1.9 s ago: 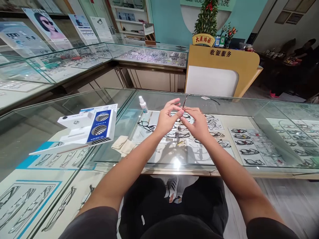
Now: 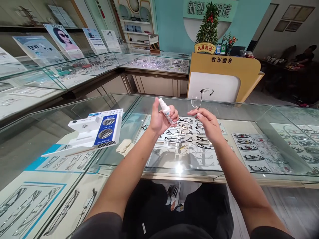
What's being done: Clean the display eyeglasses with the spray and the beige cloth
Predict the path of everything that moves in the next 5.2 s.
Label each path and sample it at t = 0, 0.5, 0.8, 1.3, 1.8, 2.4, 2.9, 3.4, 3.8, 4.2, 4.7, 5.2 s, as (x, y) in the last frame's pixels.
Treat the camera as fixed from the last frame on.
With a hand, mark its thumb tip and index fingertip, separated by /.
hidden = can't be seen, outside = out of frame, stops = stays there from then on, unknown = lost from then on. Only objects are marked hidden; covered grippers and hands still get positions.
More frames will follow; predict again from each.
thin-rimmed eyeglasses with black temples: (198, 108) (191, 111) (187, 113) (185, 113) (197, 106) (200, 105) (201, 104) (202, 105) (201, 106) (198, 108) stops
small white spray bottle: (166, 112) (166, 114) (173, 117) (173, 116) (179, 121) (162, 114) (153, 110) stops
beige cleaning cloth: (125, 147) (125, 147) (125, 147) (125, 147) (125, 147) (125, 147) (125, 147) (125, 147) (126, 149) (127, 152) (130, 154) (128, 160)
left hand: (156, 94)/(170, 115) (151, 95)/(167, 120) (175, 106)/(176, 122) (175, 107)/(176, 122) (185, 115)/(176, 128) unknown
right hand: (197, 113)/(191, 115) (190, 117)/(184, 119) (188, 117)/(181, 121) (188, 117)/(181, 122) (198, 109)/(191, 113) (201, 108)/(194, 111) (202, 108)/(195, 112) (201, 109)/(194, 112) (202, 110)/(195, 112) (199, 112)/(192, 115) stops

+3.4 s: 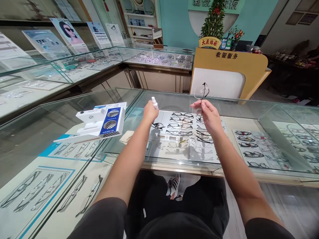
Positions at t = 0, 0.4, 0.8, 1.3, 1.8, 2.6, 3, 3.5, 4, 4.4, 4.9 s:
thin-rimmed eyeglasses with black temples: (202, 98) (202, 99) (199, 102) (199, 102) (199, 101) (201, 100) (201, 101) (194, 103) (189, 106) stops
beige cleaning cloth: (127, 137) (128, 139) (130, 141) (132, 143) (131, 148) (147, 126) (186, 97) (191, 95) (185, 98) (192, 97) (193, 96)
left hand: (158, 111)/(156, 105) (148, 113)/(147, 106) (132, 139)/(130, 139) (130, 139)/(127, 142) (116, 150)/(113, 154) (152, 118)/(152, 117) (181, 94)/(175, 94) (186, 97)/(180, 100) (186, 103)/(180, 100) (190, 105)/(186, 105) (185, 97)/(185, 108)
right hand: (202, 102)/(195, 105) (202, 103)/(195, 106) (199, 105)/(192, 108) (199, 105)/(193, 108) (198, 105)/(192, 108) (200, 104)/(193, 108) (200, 103)/(193, 109) (193, 105)/(188, 114) (189, 109)/(185, 117) stops

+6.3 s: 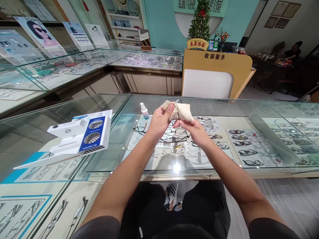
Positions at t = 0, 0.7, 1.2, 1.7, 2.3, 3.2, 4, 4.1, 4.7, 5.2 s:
thin-rimmed eyeglasses with black temples: (177, 116) (178, 115) (176, 118) (196, 97) (183, 105) (185, 105) (187, 106) (187, 105) (186, 106) (185, 107)
beige cleaning cloth: (178, 111) (178, 110) (177, 113) (178, 109) (178, 117) (182, 119) (182, 118) (182, 117) (181, 118) (178, 120)
left hand: (175, 105)/(176, 112) (174, 103)/(175, 111) (174, 102)/(175, 111) (171, 99)/(176, 104) (181, 110)/(185, 115) (183, 111)/(185, 117) (181, 109)/(184, 114) (184, 113)/(185, 114) (179, 108)/(184, 113) (181, 107)/(185, 112)
right hand: (179, 122)/(175, 128) (179, 120)/(176, 126) (175, 123)/(173, 130) (192, 101)/(187, 105) (183, 108)/(176, 111) (182, 108)/(176, 111) (184, 107)/(178, 109) (185, 106)/(179, 108) (185, 108)/(178, 110) (182, 109)/(176, 112)

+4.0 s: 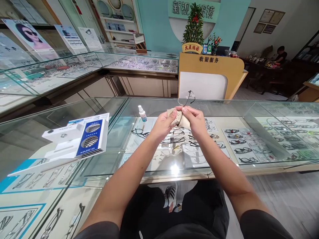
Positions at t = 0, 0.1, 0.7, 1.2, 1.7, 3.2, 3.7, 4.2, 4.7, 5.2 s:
thin-rimmed eyeglasses with black temples: (183, 108) (184, 106) (182, 108) (182, 108) (186, 106) (186, 106) (182, 111) (174, 99) (185, 50) (184, 56)
beige cleaning cloth: (179, 119) (180, 118) (178, 119) (176, 121) (181, 119) (193, 166) stops
left hand: (178, 111)/(181, 115) (181, 114)/(182, 115) (177, 109)/(181, 114) (178, 109)/(182, 114) (185, 118)/(186, 113) (182, 119)/(172, 105) (181, 117)/(169, 102) (170, 103)/(153, 91) (174, 62)/(155, 37) (171, 66)/(153, 48)
right hand: (181, 108)/(176, 111) (182, 108)/(176, 109) (182, 109)/(176, 111) (180, 111)/(173, 114) (186, 106)/(181, 108) (195, 108)/(192, 115) (188, 112)/(186, 110) (185, 106)/(193, 94) (205, 63)/(215, 46) (203, 68)/(209, 53)

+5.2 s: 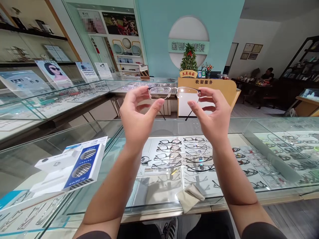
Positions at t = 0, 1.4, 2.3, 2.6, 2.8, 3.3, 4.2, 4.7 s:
thin-rimmed eyeglasses with black temples: (174, 92) (175, 99) (174, 100) (174, 98) (175, 93) (175, 94) (174, 91) (169, 93)
left hand: (163, 101)/(149, 87) (172, 106)/(151, 93) (174, 109)/(152, 94) (170, 107)/(150, 93) (167, 104)/(150, 91) (167, 103)/(153, 94) (167, 103)/(150, 88) (166, 104)/(144, 89)
right hand: (190, 102)/(195, 89) (191, 104)/(193, 91) (191, 104)/(192, 92) (191, 104)/(193, 89) (191, 103)/(196, 85) (192, 103)/(196, 86) (190, 102)/(195, 81) (187, 104)/(191, 82)

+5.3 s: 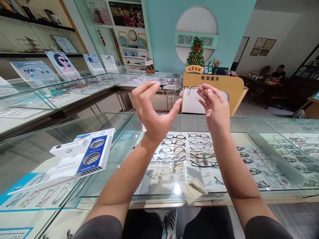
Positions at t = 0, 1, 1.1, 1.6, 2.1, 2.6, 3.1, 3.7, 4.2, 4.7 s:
thin-rimmed eyeglasses with black temples: (182, 91) (182, 90) (182, 90) (182, 91) (183, 101) (185, 103) (166, 115) (172, 160) (178, 164) (175, 163)
left hand: (181, 102)/(160, 85) (176, 101)/(160, 82) (176, 101)/(160, 83) (176, 99)/(160, 81) (186, 110)/(181, 88) (190, 112)/(177, 84) (174, 126)/(174, 125) (167, 159)/(165, 164) (174, 166)/(173, 168) (174, 160)/(173, 159)
right hand: (207, 90)/(199, 84) (208, 90)/(202, 87) (207, 91)/(202, 88) (205, 91)/(198, 89) (190, 106)/(190, 107) (189, 108)/(189, 110) (173, 123)/(170, 126) (204, 126)/(210, 135) (201, 129)/(209, 137) (199, 129)/(208, 137)

